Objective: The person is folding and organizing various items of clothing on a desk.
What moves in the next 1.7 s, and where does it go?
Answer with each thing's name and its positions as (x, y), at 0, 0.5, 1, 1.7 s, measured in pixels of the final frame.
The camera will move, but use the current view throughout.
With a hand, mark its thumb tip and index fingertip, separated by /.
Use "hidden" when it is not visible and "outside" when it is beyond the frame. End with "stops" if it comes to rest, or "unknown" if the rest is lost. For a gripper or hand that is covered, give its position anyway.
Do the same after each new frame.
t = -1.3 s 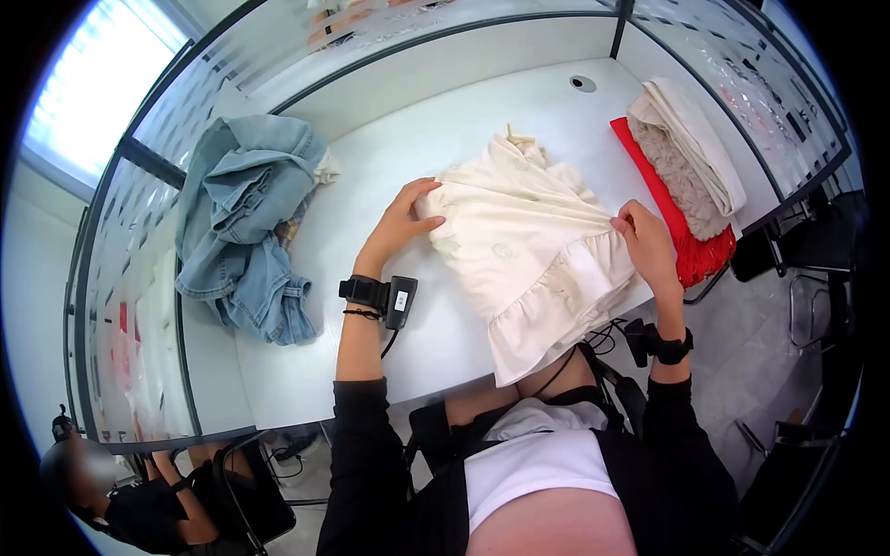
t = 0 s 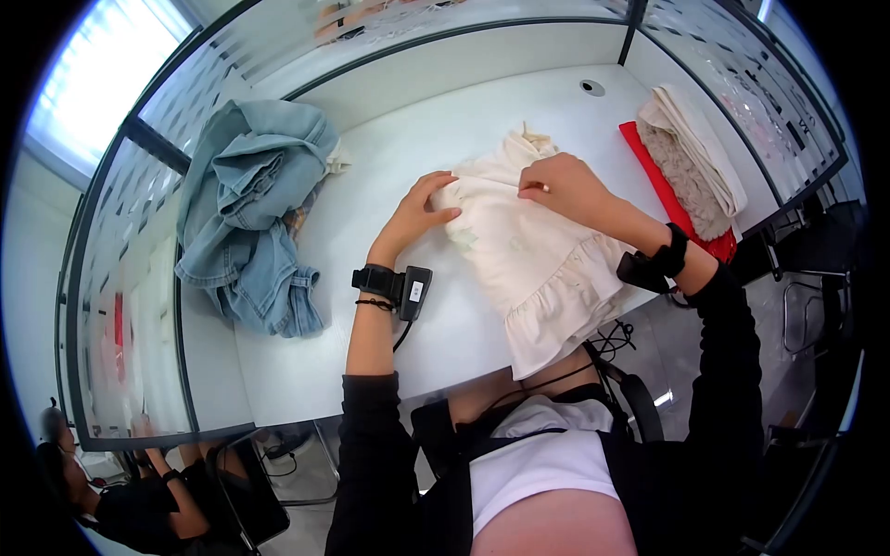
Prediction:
left hand: (458, 212)/(455, 181) (458, 211)/(455, 180) (447, 200)/(422, 176) (540, 361)/(540, 327)
right hand: (528, 196)/(530, 192) (673, 225)/(679, 229) (646, 238)/(649, 227) (525, 155)/(537, 151)

